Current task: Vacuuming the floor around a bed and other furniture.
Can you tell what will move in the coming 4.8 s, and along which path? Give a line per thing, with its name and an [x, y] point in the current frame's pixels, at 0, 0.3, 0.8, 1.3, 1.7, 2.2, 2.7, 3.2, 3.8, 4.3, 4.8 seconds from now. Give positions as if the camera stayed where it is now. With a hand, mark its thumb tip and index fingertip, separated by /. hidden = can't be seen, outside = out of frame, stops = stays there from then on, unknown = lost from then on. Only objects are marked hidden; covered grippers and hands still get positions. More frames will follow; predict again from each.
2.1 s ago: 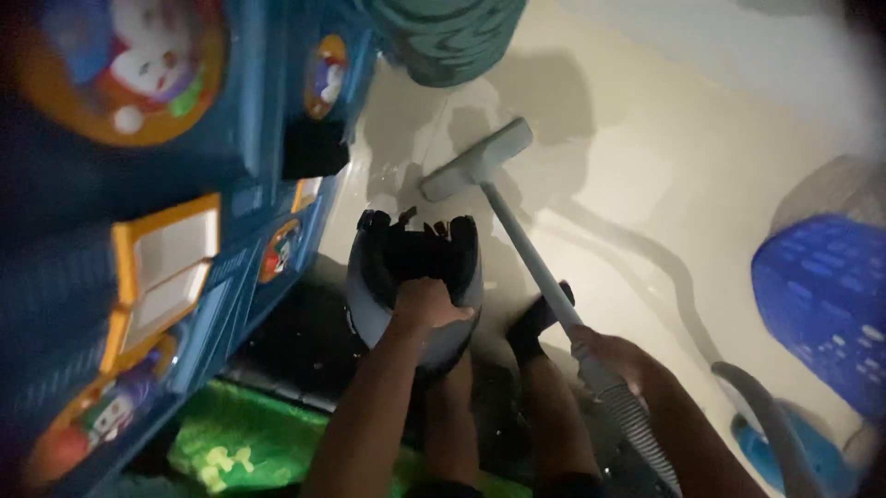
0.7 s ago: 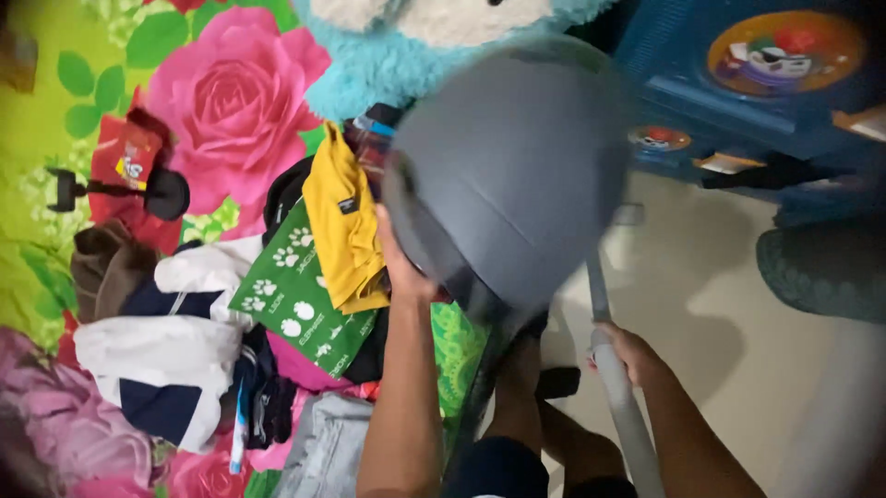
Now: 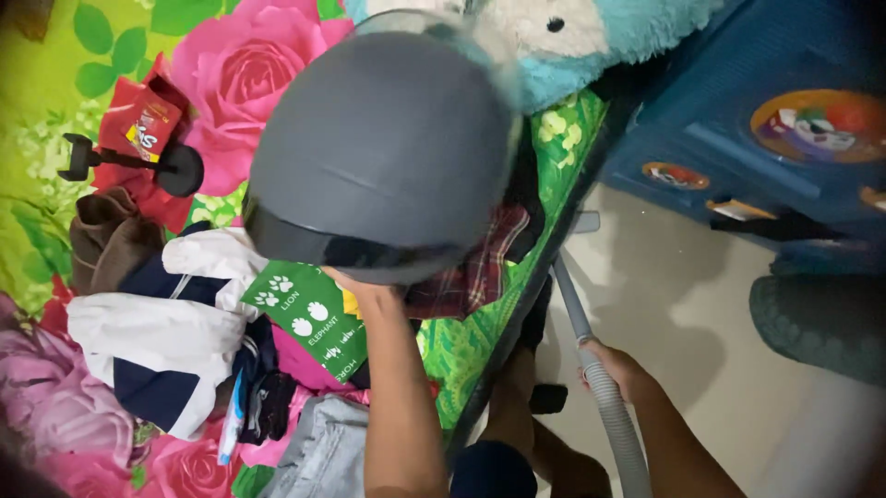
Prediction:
grey motorcycle helmet: [381, 152] [357, 142] [371, 160] [356, 167] [324, 163] [324, 163] hidden hidden hidden hidden hidden
grey vacuum wand with floor head and hose: [574, 311] [573, 303] [576, 310] [585, 310] [611, 288] [669, 327] [700, 361] [734, 416] [720, 483] outside outside
left hand: [315, 244]/[332, 206] [296, 225]/[316, 192] [337, 239]/[354, 211] [381, 297]/[392, 272] [579, 325]/[587, 334] [626, 359]/[617, 366] [683, 411]/[652, 399] [710, 446]/[685, 420] [680, 465]/[654, 445] outside outside
right hand: [583, 342]/[581, 357] [584, 338]/[581, 354] [584, 342]/[586, 362] [590, 352]/[582, 366] [603, 324]/[589, 337] [680, 368]/[659, 374] [676, 405]/[653, 409] [686, 430]/[663, 417] outside/[688, 481] outside outside

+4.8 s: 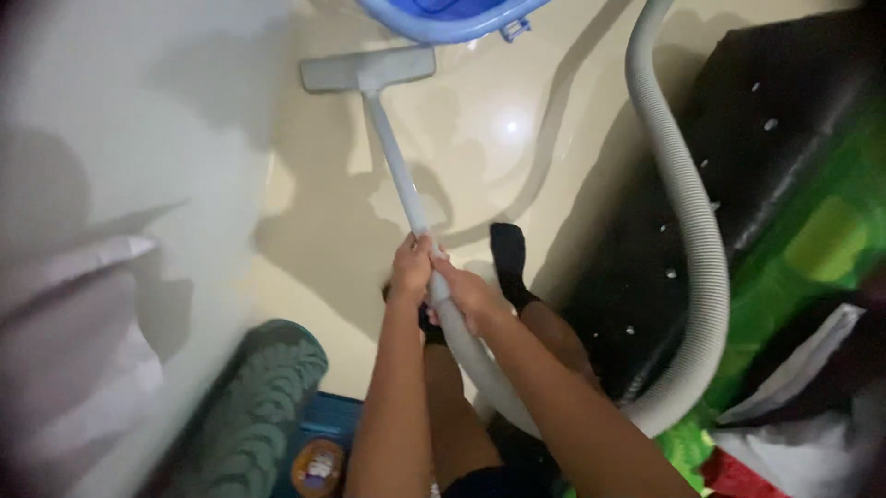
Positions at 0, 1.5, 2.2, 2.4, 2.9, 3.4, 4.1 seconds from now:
grey vacuum wand with floor head and hose: [406, 191] [559, 282] [546, 256] [569, 263] [607, 276] [472, 264] [380, 192]
left hand: [423, 233]/[427, 233] [591, 314]/[566, 286] [725, 400]/[710, 347] [664, 274]/[651, 204] [599, 217]/[556, 211] [395, 237]/[361, 221] [314, 219]/[283, 218]
right hand: [438, 257]/[427, 286] [546, 261]/[505, 254] [525, 253]/[509, 263] [559, 260]/[546, 268] [561, 271]/[550, 286] [443, 279]/[444, 287] [350, 201]/[353, 211]

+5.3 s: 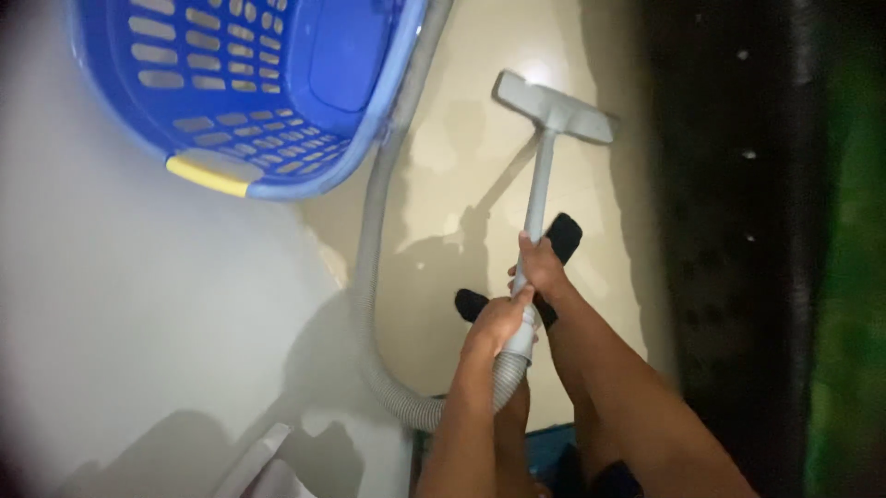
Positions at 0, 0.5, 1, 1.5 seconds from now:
grey vacuum wand with floor head and hose: [534, 221] [644, 118] [696, 35] outside
left hand: [531, 286]/[533, 317] [650, 183]/[653, 199] [692, 115]/[699, 157] outside/[632, 22]
right hand: [522, 231]/[530, 245] [631, 142]/[626, 158] [734, 79]/[690, 122] outside

